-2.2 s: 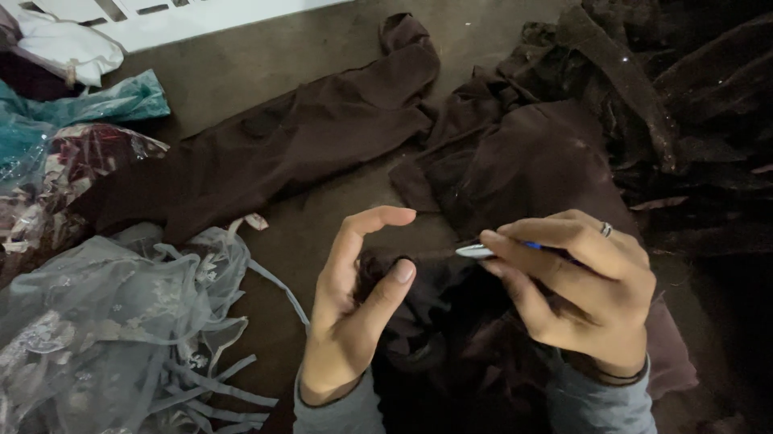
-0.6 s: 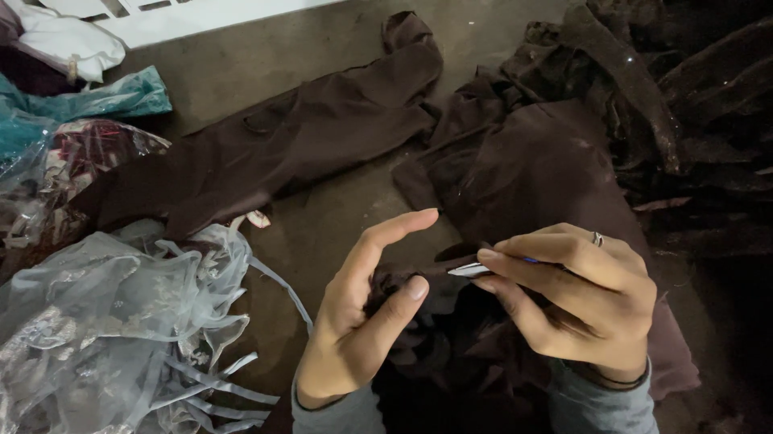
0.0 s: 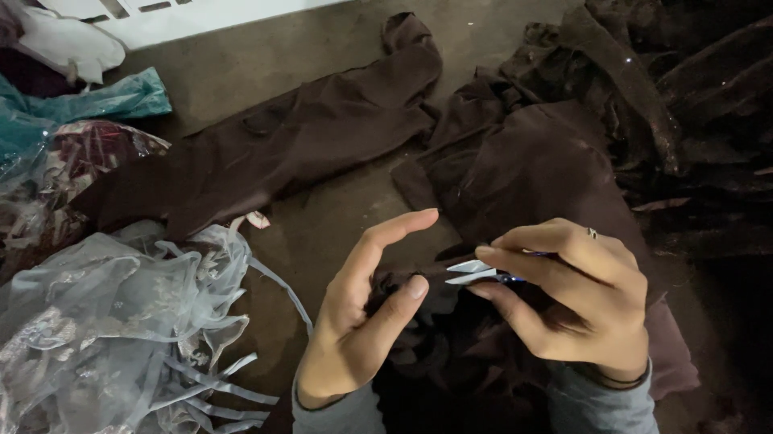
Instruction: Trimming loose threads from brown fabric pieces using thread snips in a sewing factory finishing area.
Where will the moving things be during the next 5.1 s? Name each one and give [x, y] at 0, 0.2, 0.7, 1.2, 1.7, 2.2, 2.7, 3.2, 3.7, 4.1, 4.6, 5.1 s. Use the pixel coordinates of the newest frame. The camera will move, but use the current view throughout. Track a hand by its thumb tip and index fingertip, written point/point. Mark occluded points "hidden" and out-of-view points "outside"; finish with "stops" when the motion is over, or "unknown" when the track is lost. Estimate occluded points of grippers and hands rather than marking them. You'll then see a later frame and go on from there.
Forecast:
blue-handled thread snips: [490, 271] [480, 265] [517, 263] [520, 265] [504, 277] [511, 275] [512, 261] [508, 271] [504, 272] [513, 263] [479, 266] [525, 223]
dark brown satin garment: [457, 356] [456, 356] [463, 355] [460, 355] [463, 358] [466, 355] [462, 346] [466, 351] [465, 349] [461, 348] [462, 350] [444, 329]
left hand: [420, 280]/[427, 217] [420, 277]/[427, 214] [416, 276]/[421, 215] [400, 278]/[417, 217] [405, 286]/[425, 221] [407, 278]/[422, 219] [406, 281]/[421, 219] [411, 290]/[427, 221] [413, 286]/[425, 217] [406, 285]/[418, 216] [410, 282]/[428, 215] [380, 260]/[392, 193]
right hand: [474, 277]/[483, 254] [485, 268]/[489, 254] [499, 268]/[513, 242] [504, 267]/[522, 248] [488, 282]/[505, 261] [489, 281]/[498, 257] [493, 267]/[504, 250] [485, 275]/[497, 254] [481, 280]/[489, 258] [489, 267]/[503, 252] [481, 269]/[488, 258] [490, 239]/[502, 186]

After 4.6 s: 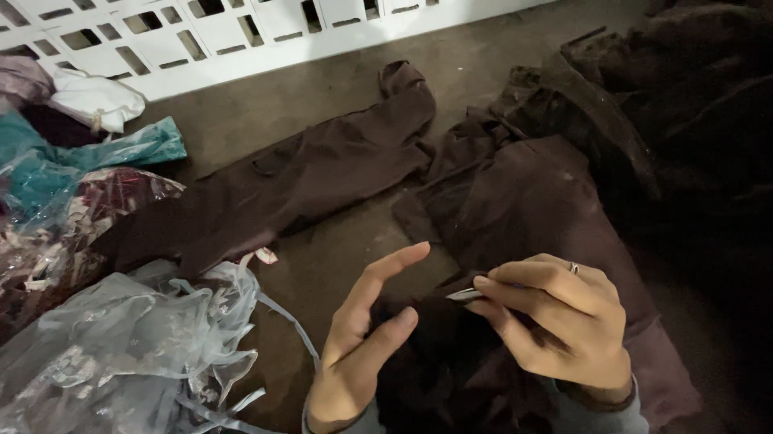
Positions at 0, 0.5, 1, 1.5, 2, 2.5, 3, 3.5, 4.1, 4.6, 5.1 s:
blue-handled thread snips: [472, 293] [512, 251] [514, 232] [473, 233] [551, 235] [554, 224] [529, 217] [545, 243] [536, 269] [524, 270] [530, 272]
dark brown satin garment: [459, 374] [442, 354] [409, 339] [419, 337] [434, 340] [461, 345] [468, 337] [469, 339] [472, 351] stops
left hand: [409, 310]/[423, 247] [381, 290]/[390, 228] [292, 266]/[293, 228] [289, 262]/[299, 247] [297, 270]/[306, 243] [432, 274]/[435, 275] [425, 239]/[427, 263] [415, 244]/[422, 254] [433, 260]/[444, 274] [437, 262]/[448, 282] [436, 262]/[447, 284]
right hand: [474, 296]/[479, 285] [482, 268]/[490, 218] [468, 238]/[472, 234] [447, 246]/[463, 257] [535, 243]/[543, 267] [521, 240]/[533, 245] [498, 220]/[495, 218] [512, 257]/[521, 213] [512, 281]/[519, 251] stops

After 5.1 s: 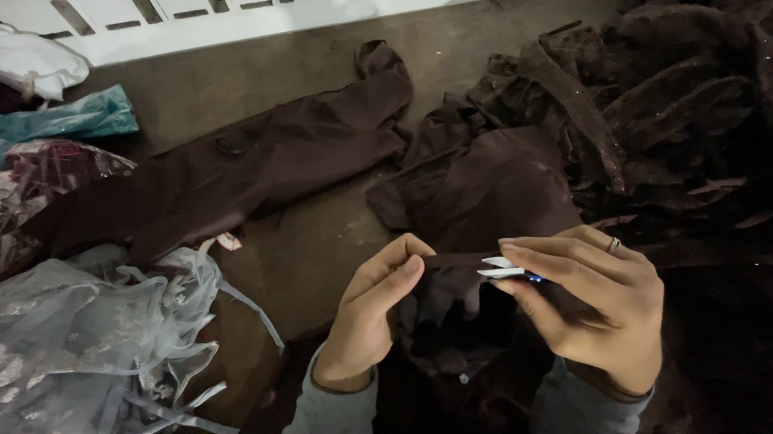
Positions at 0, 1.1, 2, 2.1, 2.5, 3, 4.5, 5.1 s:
blue-handled thread snips: [517, 270] [523, 252] [520, 283] [522, 281] [511, 279] [499, 278] [510, 284] [494, 278]
left hand: [422, 258]/[433, 281] [408, 242]/[422, 266] [404, 249]/[419, 279] [402, 248]/[417, 280] [409, 253]/[419, 292] [406, 255]/[414, 291] [412, 268]/[394, 297] [412, 268]/[395, 295]
right hand: [497, 279]/[506, 254] [514, 254]/[526, 240] [493, 287]/[506, 259] [496, 286]/[507, 257] [493, 283]/[505, 267] [496, 283]/[505, 275] [488, 292]/[500, 269] [491, 283]/[501, 275]

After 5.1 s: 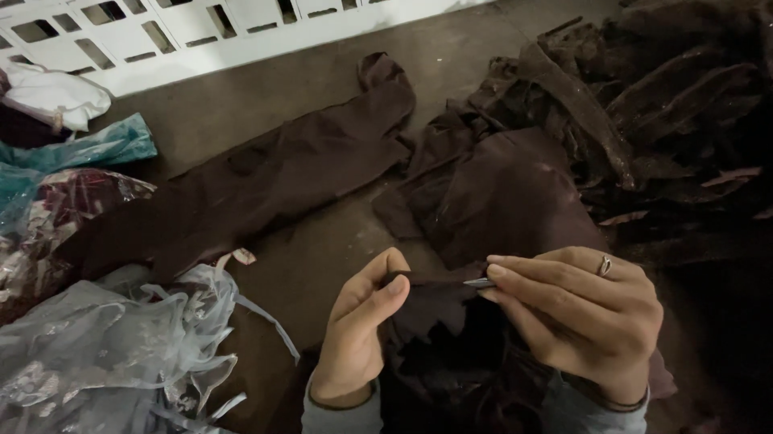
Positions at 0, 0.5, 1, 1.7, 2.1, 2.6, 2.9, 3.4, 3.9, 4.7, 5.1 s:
blue-handled thread snips: [486, 282] [486, 279] [494, 282] [519, 232] [488, 220] [464, 242] [431, 250] [444, 244] [503, 238] [534, 227] [542, 227]
dark brown satin garment: [457, 362] [458, 365] [454, 367] [440, 360] [434, 361] [416, 351] [403, 346] [408, 352] [421, 355] [462, 342] [458, 349]
left hand: [407, 275]/[392, 302] [408, 274]/[392, 302] [402, 276]/[395, 299] [396, 269]/[416, 272] [388, 256]/[369, 295] [312, 261]/[304, 195] [278, 264]/[291, 209] [267, 298]/[280, 276] [261, 324]/[272, 312] [480, 290]/[449, 251] [441, 258]/[454, 266]
right hand: [483, 288]/[492, 279] [484, 286]/[493, 281] [477, 287]/[486, 271] [496, 232]/[506, 213] [448, 237]/[449, 202] [424, 252]/[456, 264] [399, 262]/[413, 262] [417, 266]/[410, 246] [460, 258]/[463, 250] [481, 223]/[504, 226] [493, 213]/[504, 222]

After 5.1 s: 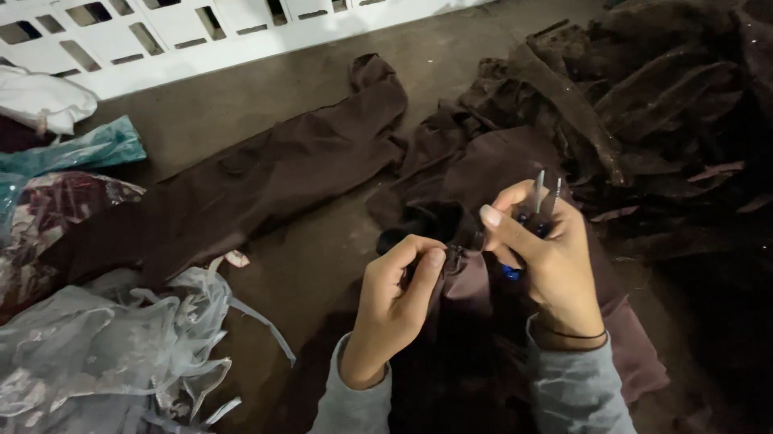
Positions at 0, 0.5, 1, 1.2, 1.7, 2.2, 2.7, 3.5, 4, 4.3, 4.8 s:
blue-handled thread snips: [536, 221] [506, 241] [493, 236] [533, 211] [555, 189] [498, 205] [523, 331] [460, 327] [548, 326] [539, 337] hidden
dark brown satin garment: [457, 344] [447, 344] [441, 343] [448, 331] [436, 332] [401, 377] [408, 381] [381, 388] [387, 401] [386, 400] [387, 413]
left hand: [438, 253]/[451, 261] [421, 245]/[429, 272] [418, 264]/[430, 267] [413, 270]/[407, 259] [361, 222]/[363, 196] [260, 286]/[278, 274] [354, 354]/[347, 339] [432, 432]/[444, 427] outside outside outside
right hand: [488, 207]/[499, 217] [457, 254]/[460, 253] [455, 248]/[461, 259] [495, 217]/[500, 224] [516, 173]/[521, 186] [461, 200]/[450, 205] [499, 327]/[485, 329] [433, 324]/[442, 332] [534, 300]/[525, 286] [502, 333]/[505, 323] [534, 377]/[573, 407]

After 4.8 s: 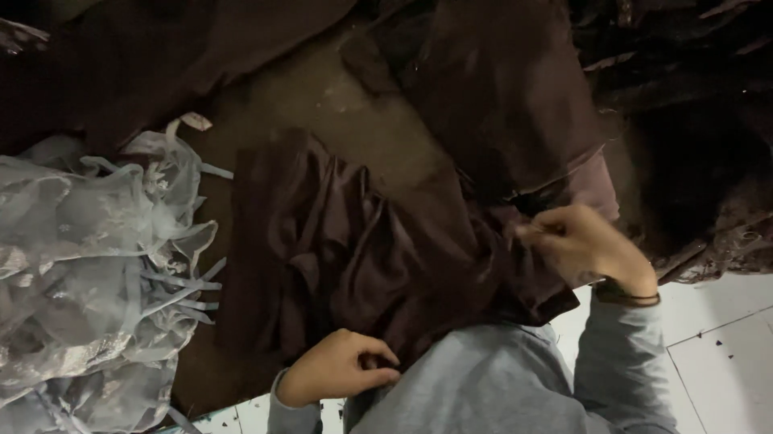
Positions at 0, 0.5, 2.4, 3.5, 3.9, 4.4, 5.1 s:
blue-handled thread snips: hidden hidden hidden [455, 215] [450, 175] [426, 187] [443, 179]
dark brown satin garment: [380, 259] [395, 257] [417, 197] [392, 243] [390, 242] [386, 239] [393, 242]
left hand: [398, 373]/[401, 364] [416, 269]/[374, 213] [312, 13]/[306, 37] [384, 227]/[374, 211] [370, 191]/[366, 178] [373, 184]/[370, 178] [376, 188]/[377, 179]
right hand: [516, 222]/[546, 245] [432, 118]/[451, 129] unknown

